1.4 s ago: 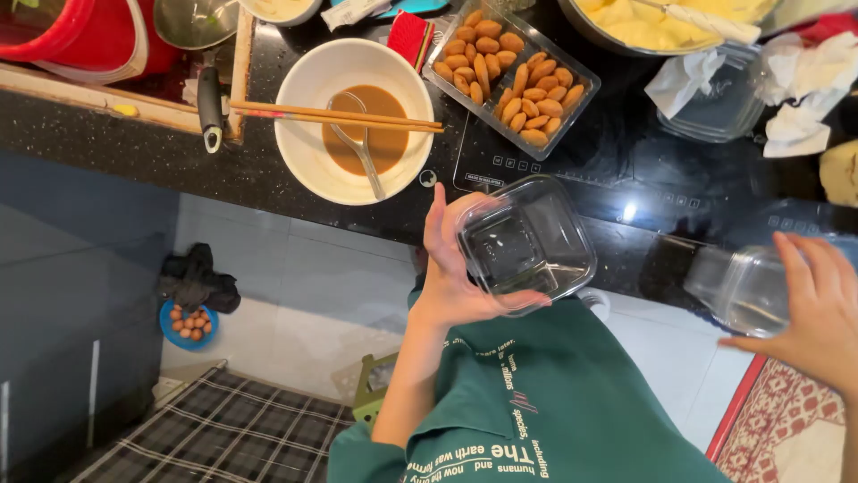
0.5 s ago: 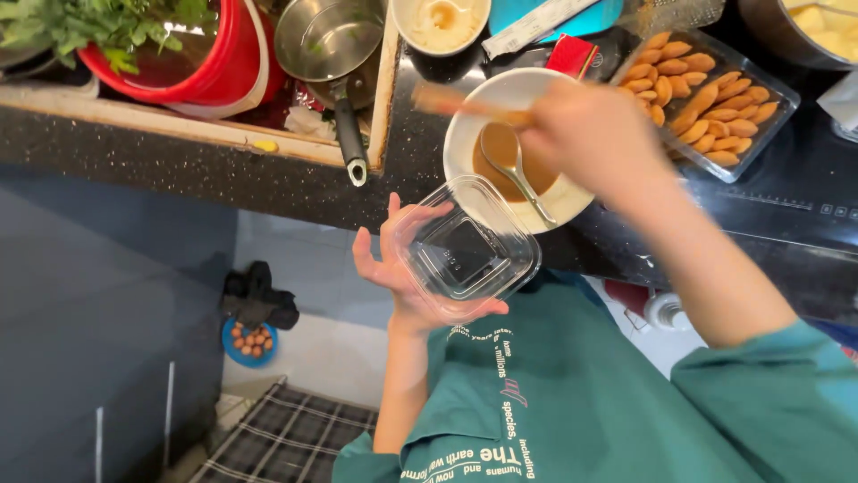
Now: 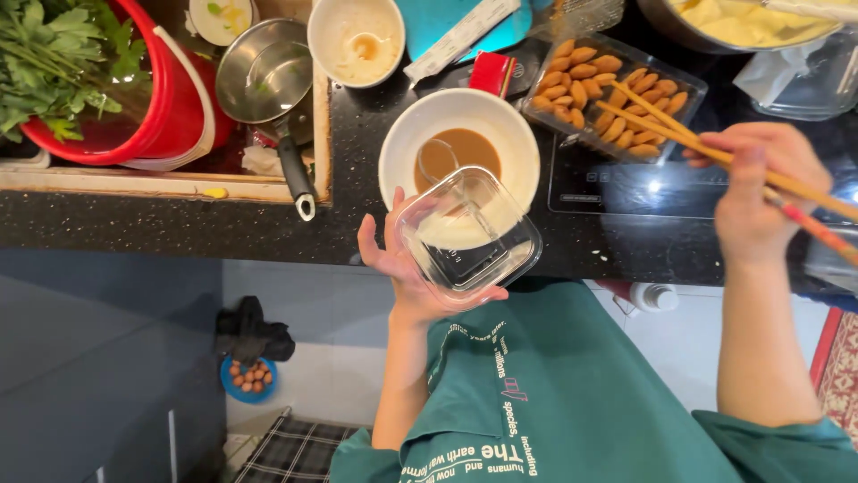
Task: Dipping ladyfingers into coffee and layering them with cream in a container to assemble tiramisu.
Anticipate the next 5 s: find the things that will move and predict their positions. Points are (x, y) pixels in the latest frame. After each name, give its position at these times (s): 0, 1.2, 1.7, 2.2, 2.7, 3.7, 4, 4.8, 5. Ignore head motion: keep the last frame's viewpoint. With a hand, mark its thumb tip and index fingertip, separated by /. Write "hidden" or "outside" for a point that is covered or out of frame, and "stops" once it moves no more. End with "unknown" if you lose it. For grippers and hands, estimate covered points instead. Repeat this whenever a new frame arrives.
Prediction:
clear square plastic container: (468, 235) (483, 231) (476, 230) (470, 228) (427, 231) (398, 247) (400, 246) (406, 245) (408, 244)
pair of wooden chopsticks: (731, 164) (713, 156) (742, 122) (725, 107) (715, 128) (544, 242) (611, 207) (610, 200) (624, 194)
ladyfinger biscuit: hidden hidden (590, 70) (577, 73) (561, 109) (478, 156) (482, 154) (484, 168) (486, 173)
left hand: (506, 285)/(376, 220) (516, 278)/(392, 219) (510, 277)/(382, 216) (506, 275)/(378, 215) (471, 273)/(333, 228) (442, 290)/(305, 235) (442, 291)/(307, 231) (448, 289)/(313, 232) (449, 286)/(316, 229)
right hand: (746, 142)/(711, 142) (692, 132)/(691, 111) (768, 108)/(789, 68) (701, 91)/(699, 80) (746, 124)/(751, 100) (524, 233)/(513, 214) (578, 182)/(580, 170) (572, 180)/(568, 172) (598, 173)/(592, 161)

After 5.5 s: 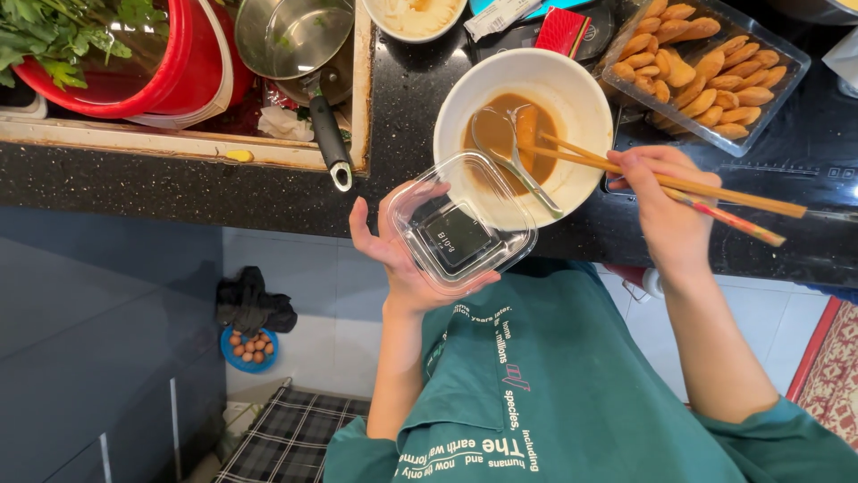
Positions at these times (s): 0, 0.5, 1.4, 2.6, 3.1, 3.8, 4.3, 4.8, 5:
clear square plastic container: (461, 223) (462, 222) (450, 171) (521, 176) (534, 172) (545, 165) (520, 152) stops
pair of wooden chopsticks: (664, 184) (658, 190) (684, 224) (735, 237) (746, 224) (811, 184) (806, 156) (829, 149) (838, 77)
ladyfinger biscuit: (527, 137) (530, 135) (551, 121) (512, 173) (520, 158) (544, 162) (531, 156) stops
left hand: (500, 271)/(365, 202) (500, 270)/(365, 201) (486, 206)/(359, 164) (539, 216)/(447, 150) (552, 211)/(459, 143) (575, 208)/(468, 124) (560, 202)/(429, 130) stops
right hand: (630, 160)/(618, 163) (628, 163)/(625, 141) (657, 191)/(651, 186) (640, 207)/(635, 197) (654, 190)/(653, 189) outside (786, 113)/(760, 119) (815, 104)/(790, 120) (832, 23)/(804, 56)

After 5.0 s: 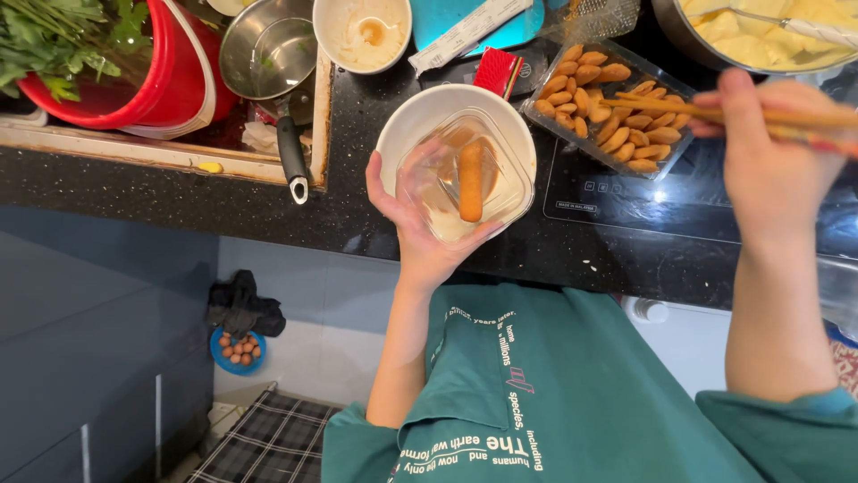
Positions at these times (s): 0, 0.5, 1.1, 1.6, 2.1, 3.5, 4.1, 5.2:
clear square plastic container: (465, 176) (465, 180) (435, 178) (398, 189) (397, 194) (399, 185) (439, 173) (458, 181)
pair of wooden chopsticks: (744, 119) (719, 51) (761, 86) (617, 198) (564, 220) (635, 197) (664, 224) (613, 221)
ladyfinger biscuit: (471, 181) (467, 186) (443, 183) (410, 191) (407, 196) (412, 187) (421, 181) (432, 187)
ladyfinger biscuit: (598, 106) (593, 110) (617, 100) (469, 162) (464, 160) (483, 157) (502, 150) (440, 180)
left hand: (504, 223)/(379, 152) (501, 226)/(379, 157) (476, 223)/(348, 162) (446, 228)/(316, 180) (445, 232)/(313, 186) (446, 222)/(314, 180) (467, 205)/(370, 176) (485, 204)/(390, 184)
right hand: (735, 72)/(717, 99) (717, 5)/(708, 6) (840, 42)/(786, 68) (575, 172)/(566, 179) (528, 198)/(522, 192) (635, 160)/(626, 137) (706, 197)/(711, 157) (583, 179)/(577, 151)

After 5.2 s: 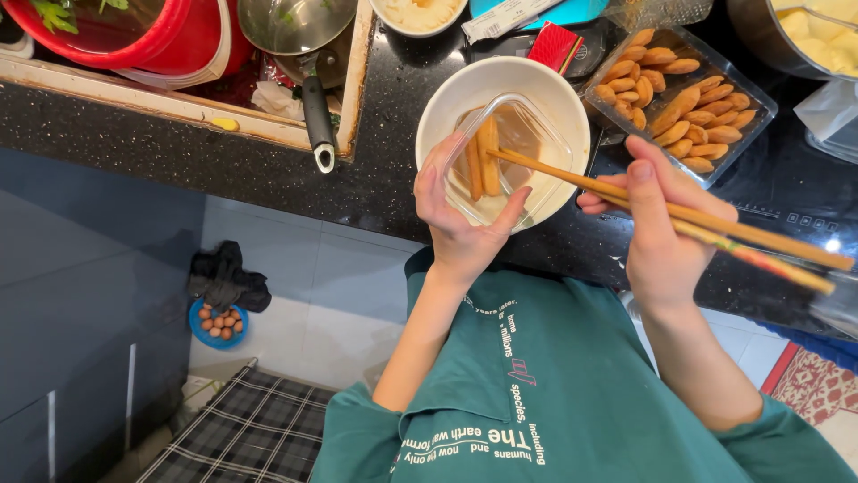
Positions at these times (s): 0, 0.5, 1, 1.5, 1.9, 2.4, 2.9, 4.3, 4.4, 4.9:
clear square plastic container: (503, 160) (510, 164) (519, 168) (520, 168) (522, 168) (524, 169) (521, 170) (514, 161) (525, 172) (533, 170)
pair of wooden chopsticks: (668, 215) (673, 244) (662, 260) (697, 249) (696, 243) (661, 267) (664, 268) (823, 210) (809, 196) (710, 93)
ladyfinger biscuit: (473, 164) (481, 164) (492, 166) (495, 166) (491, 167) (495, 166) (492, 166) (492, 160) (500, 167) (511, 161)
ladyfinger biscuit: (489, 156) (498, 157) (513, 163) (516, 161) (510, 165) (515, 165) (511, 165) (511, 164) (520, 169) (532, 167)
left hand: (524, 188)/(433, 157) (529, 193)/(438, 161) (538, 199)/(448, 159) (537, 199)/(451, 159) (540, 200)/(457, 158) (540, 200)/(454, 159) (538, 195)/(456, 166) (537, 200)/(443, 154) (540, 204)/(451, 158) (548, 207)/(449, 154)
right hand: (642, 168)/(635, 138) (620, 193)/(616, 169) (598, 215)/(598, 186) (658, 202)/(658, 164) (669, 194)/(663, 162) (591, 237)/(590, 224) (607, 223)/(594, 211) outside/(848, 206) (813, 133)/(822, 107) (678, 72)/(682, 27)

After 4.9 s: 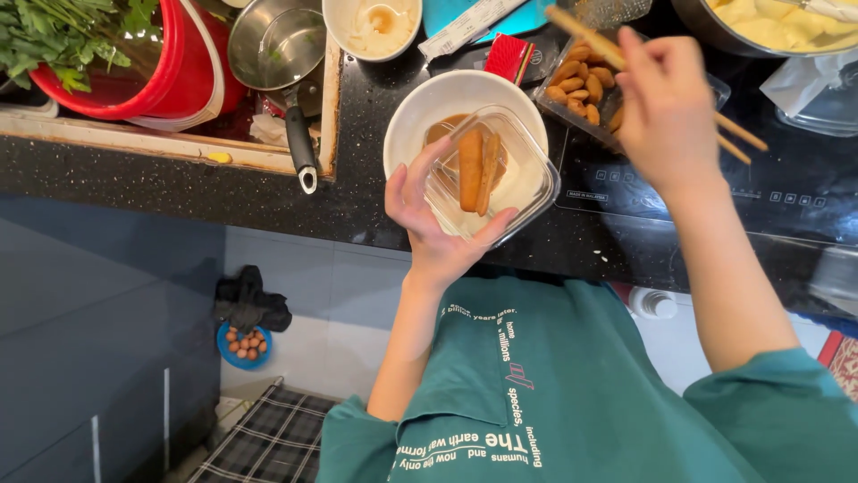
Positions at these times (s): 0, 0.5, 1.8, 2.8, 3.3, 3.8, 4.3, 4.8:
clear square plastic container: (491, 176) (514, 181) (520, 194) (512, 190) (514, 189) (514, 193) (515, 194) (507, 189)
pair of wooden chopsticks: (660, 89) (751, 236) (658, 290) (702, 204) (683, 186) (677, 249) (649, 237) (623, 248)
ladyfinger biscuit: (469, 169) (487, 176) (505, 204) (488, 196) (488, 200) (489, 200) (490, 199) (484, 206)
ladyfinger biscuit: (489, 173) (507, 178) (515, 199) (504, 189) (501, 200) (504, 196) (504, 195) (497, 187)
left hand: (513, 209)/(407, 168) (530, 214)/(447, 157) (527, 216)/(451, 192) (525, 200)/(467, 195) (526, 198)/(470, 204) (526, 205)/(458, 203) (526, 205)/(464, 202) (526, 201)/(446, 215)
right hand: (627, 71)/(623, 30) (857, 264)/(800, 221) (607, 283)/(601, 281) (719, 169)/(689, 195) (660, 149)/(628, 161) (637, 211)/(629, 238) (637, 213)/(635, 224) (612, 219)/(615, 239)

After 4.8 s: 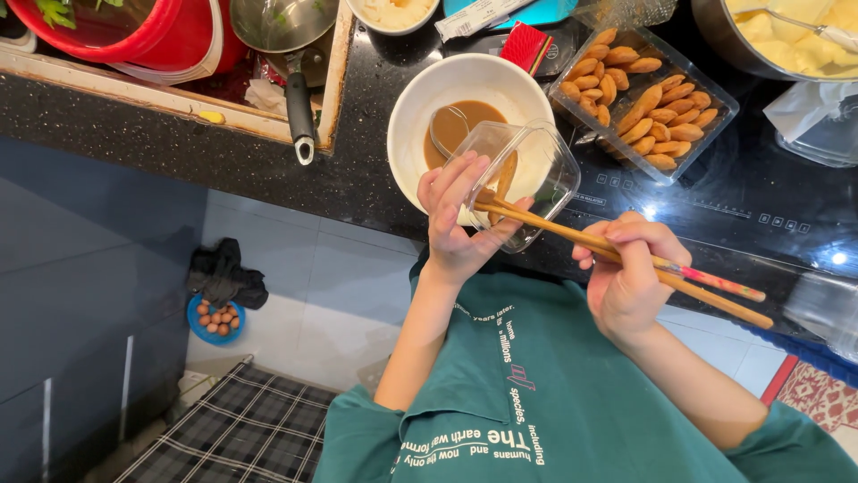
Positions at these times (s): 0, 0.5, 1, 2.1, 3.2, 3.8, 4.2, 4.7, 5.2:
clear square plastic container: (515, 184) (490, 152) (502, 158) (510, 186) (517, 187) (541, 207) (540, 217) (538, 195) (533, 183)
pair of wooden chopsticks: (623, 256) (599, 219) (670, 190) (680, 264) (679, 251) (702, 240) (689, 255) (704, 228) (700, 224)
ladyfinger biscuit: (487, 200) (465, 163) (483, 150) (471, 190) (494, 182) (504, 205) (506, 215) (502, 195) (496, 175)
ladyfinger biscuit: (504, 181) (487, 141) (499, 169) (498, 202) (522, 173) (529, 224) (528, 237) (528, 214) (520, 200)
left hand: (531, 199)/(450, 204) (510, 161)/(425, 166) (520, 189)/(455, 128) (521, 214)/(436, 185) (532, 209)/(453, 169) (538, 248)/(476, 153) (537, 264)/(472, 148) (537, 237)/(469, 138) (534, 220)/(459, 140)
right hand: (615, 226)/(616, 246) (590, 190)/(588, 201) (639, 146)/(605, 152) (632, 234)/(627, 268) (660, 218)/(670, 189) (624, 245)/(620, 217) (609, 264)/(602, 233) (654, 244)/(652, 215) (626, 210)/(634, 197)

